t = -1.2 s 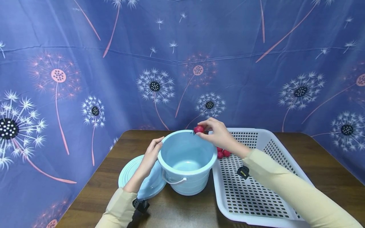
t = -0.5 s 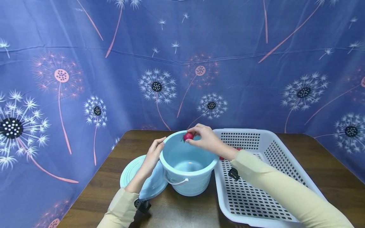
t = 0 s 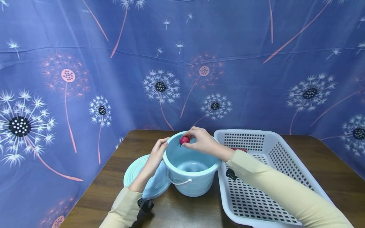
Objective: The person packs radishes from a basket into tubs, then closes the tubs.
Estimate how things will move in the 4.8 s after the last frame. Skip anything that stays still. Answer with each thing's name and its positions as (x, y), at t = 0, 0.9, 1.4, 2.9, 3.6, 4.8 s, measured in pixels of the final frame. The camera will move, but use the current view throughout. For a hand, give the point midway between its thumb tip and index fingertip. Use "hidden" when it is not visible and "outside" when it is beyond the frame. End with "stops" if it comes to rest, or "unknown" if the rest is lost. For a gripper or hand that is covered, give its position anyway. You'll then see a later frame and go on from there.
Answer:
red radish: (185, 141) (184, 148) (184, 153) (191, 165) stops
right hand: (186, 142) (184, 149) (186, 154) (186, 155) (185, 158) (204, 130)

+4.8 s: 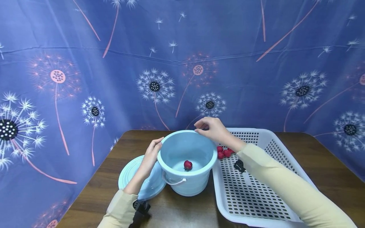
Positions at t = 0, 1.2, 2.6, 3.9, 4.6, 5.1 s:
right hand: (198, 129) (234, 134) (245, 151) (245, 153) (245, 155) (246, 152)

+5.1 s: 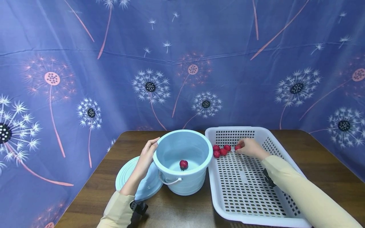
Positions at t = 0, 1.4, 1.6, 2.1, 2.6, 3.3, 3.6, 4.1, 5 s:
red radish: (238, 148) (228, 139) (227, 138) (224, 134) (218, 130) (206, 128) (199, 129) (192, 131) (180, 138)
right hand: (242, 150) (233, 140) (231, 139) (228, 135) (222, 131) (209, 129) (202, 130) (195, 132) (183, 140)

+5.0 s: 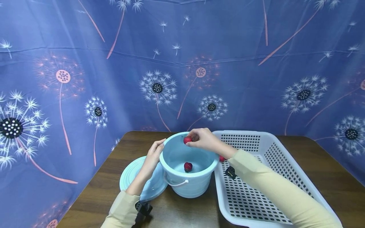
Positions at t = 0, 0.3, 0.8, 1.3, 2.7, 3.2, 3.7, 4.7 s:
red radish: (188, 140) (185, 144) (182, 148) (182, 151) (178, 169) stops
right hand: (190, 142) (186, 146) (183, 150) (184, 153) (186, 155) (186, 157) (185, 153) (197, 137)

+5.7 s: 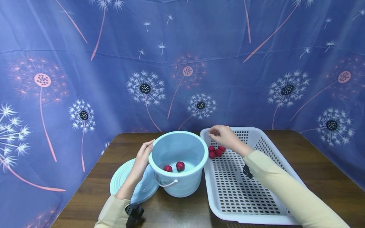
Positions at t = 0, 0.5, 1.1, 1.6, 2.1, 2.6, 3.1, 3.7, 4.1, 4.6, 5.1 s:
red radish: (212, 155) (212, 155) (212, 155) (213, 155) (214, 155) (215, 158) (214, 158) (214, 156) (214, 149) (214, 141) (211, 134)
right hand: (213, 134) (215, 143) (214, 153) (215, 156) (217, 159) (218, 161) (217, 161) (217, 159) (216, 151) (217, 143) (215, 135)

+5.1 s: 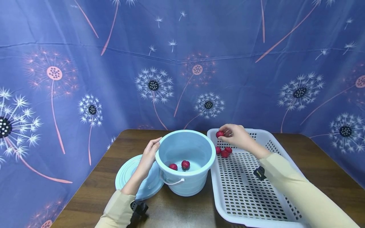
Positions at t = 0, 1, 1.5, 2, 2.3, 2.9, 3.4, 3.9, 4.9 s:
red radish: (220, 135) (209, 125) (196, 130) (186, 135) (181, 137) (178, 142) (177, 146) (178, 148) (181, 162)
right hand: (223, 136) (210, 126) (198, 131) (188, 136) (183, 139) (178, 144) (178, 149) (179, 151) (181, 151)

